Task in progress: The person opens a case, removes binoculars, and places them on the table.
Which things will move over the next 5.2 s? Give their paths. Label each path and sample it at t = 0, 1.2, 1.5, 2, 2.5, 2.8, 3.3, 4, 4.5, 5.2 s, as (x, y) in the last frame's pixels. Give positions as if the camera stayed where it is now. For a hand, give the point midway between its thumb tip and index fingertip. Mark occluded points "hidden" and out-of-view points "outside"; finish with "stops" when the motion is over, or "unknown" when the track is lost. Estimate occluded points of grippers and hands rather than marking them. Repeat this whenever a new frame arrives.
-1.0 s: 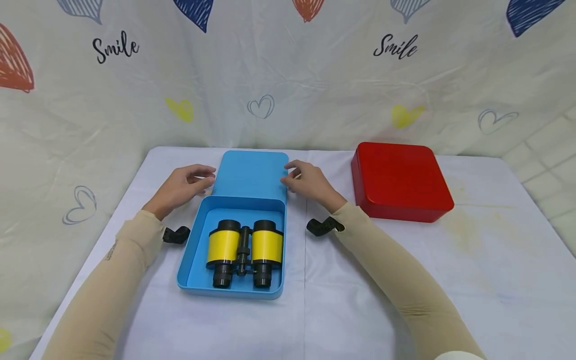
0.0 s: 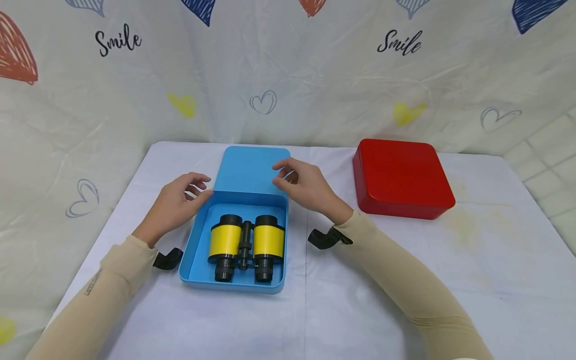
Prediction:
left hand: (216, 186) (209, 197) (211, 202) (206, 209) stops
right hand: (282, 175) (255, 219) (252, 228) (244, 244) (244, 250) (245, 251) (245, 253) (248, 249) (246, 253) (247, 255)

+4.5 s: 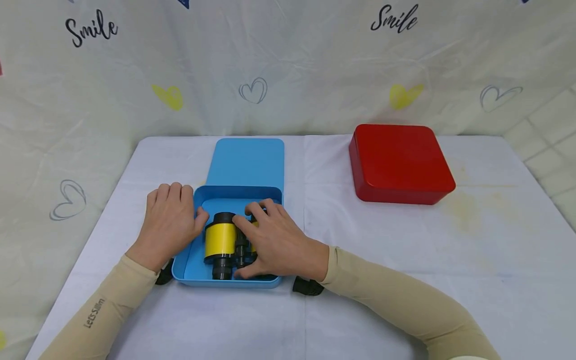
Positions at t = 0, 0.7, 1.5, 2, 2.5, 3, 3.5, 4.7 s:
yellow and black binoculars: (242, 246) (241, 246) (241, 247) (240, 246) (239, 244) (236, 243) (233, 242) (229, 242)
right hand: (241, 249) (241, 251) (241, 252) (240, 252) (239, 249) (236, 247) (233, 246) (222, 245)

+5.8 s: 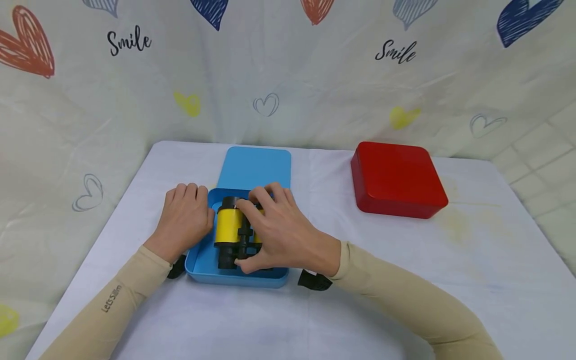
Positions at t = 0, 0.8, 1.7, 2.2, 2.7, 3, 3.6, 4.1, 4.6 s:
yellow and black binoculars: (247, 233) (258, 232) (277, 232) (288, 231) (300, 231) (307, 231) (317, 233) (322, 233) (330, 234)
right hand: (243, 236) (255, 235) (274, 236) (286, 236) (298, 237) (305, 236) (316, 238) (322, 238) (331, 237)

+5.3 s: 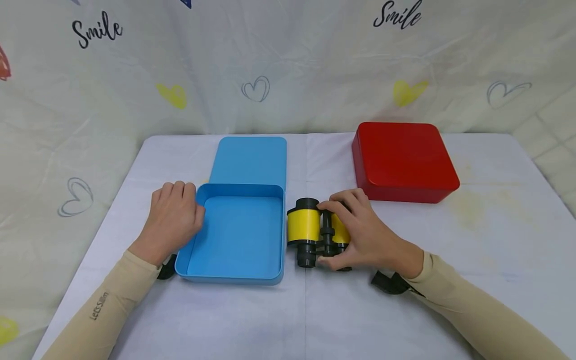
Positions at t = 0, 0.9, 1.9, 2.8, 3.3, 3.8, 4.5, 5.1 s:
left hand: (197, 206) (197, 206) (198, 206) (198, 206) (197, 205) (198, 204) (203, 192) (214, 179)
right hand: (327, 236) (324, 240) (324, 241) (325, 240) (323, 240) (324, 241) (359, 204) (401, 185)

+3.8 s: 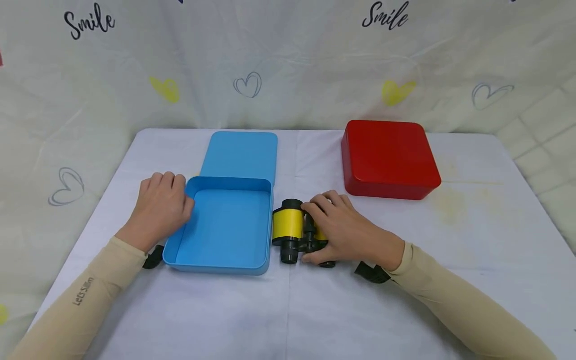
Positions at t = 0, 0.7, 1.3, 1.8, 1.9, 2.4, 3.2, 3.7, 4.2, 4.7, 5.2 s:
left hand: (188, 197) (193, 185) (203, 172) (223, 163) (229, 160) (266, 145) (339, 139) (352, 131) (360, 135) (368, 142) (369, 143)
right hand: (310, 235) (344, 199) (385, 181) (405, 174) (410, 173) (425, 165) (444, 140) (437, 135) (432, 137) stops

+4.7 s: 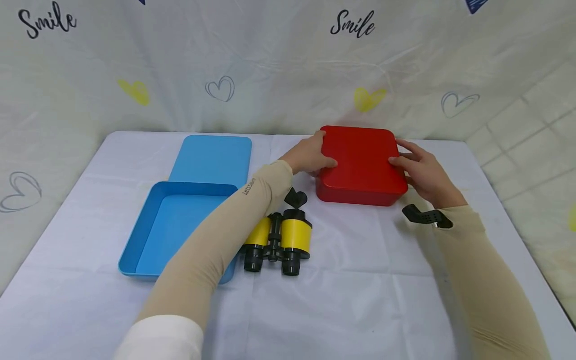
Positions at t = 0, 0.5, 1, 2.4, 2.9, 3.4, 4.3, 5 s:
red tin box: (361, 165) (360, 166) (362, 170) (369, 191) (373, 200) (374, 210) (378, 233) (380, 243)
left hand: (338, 147) (339, 149) (342, 155) (346, 175) (345, 179) (346, 186) (347, 211) (345, 219)
right hand: (401, 144) (399, 144) (401, 148) (412, 168) (415, 176) (418, 185) (425, 209) (429, 218)

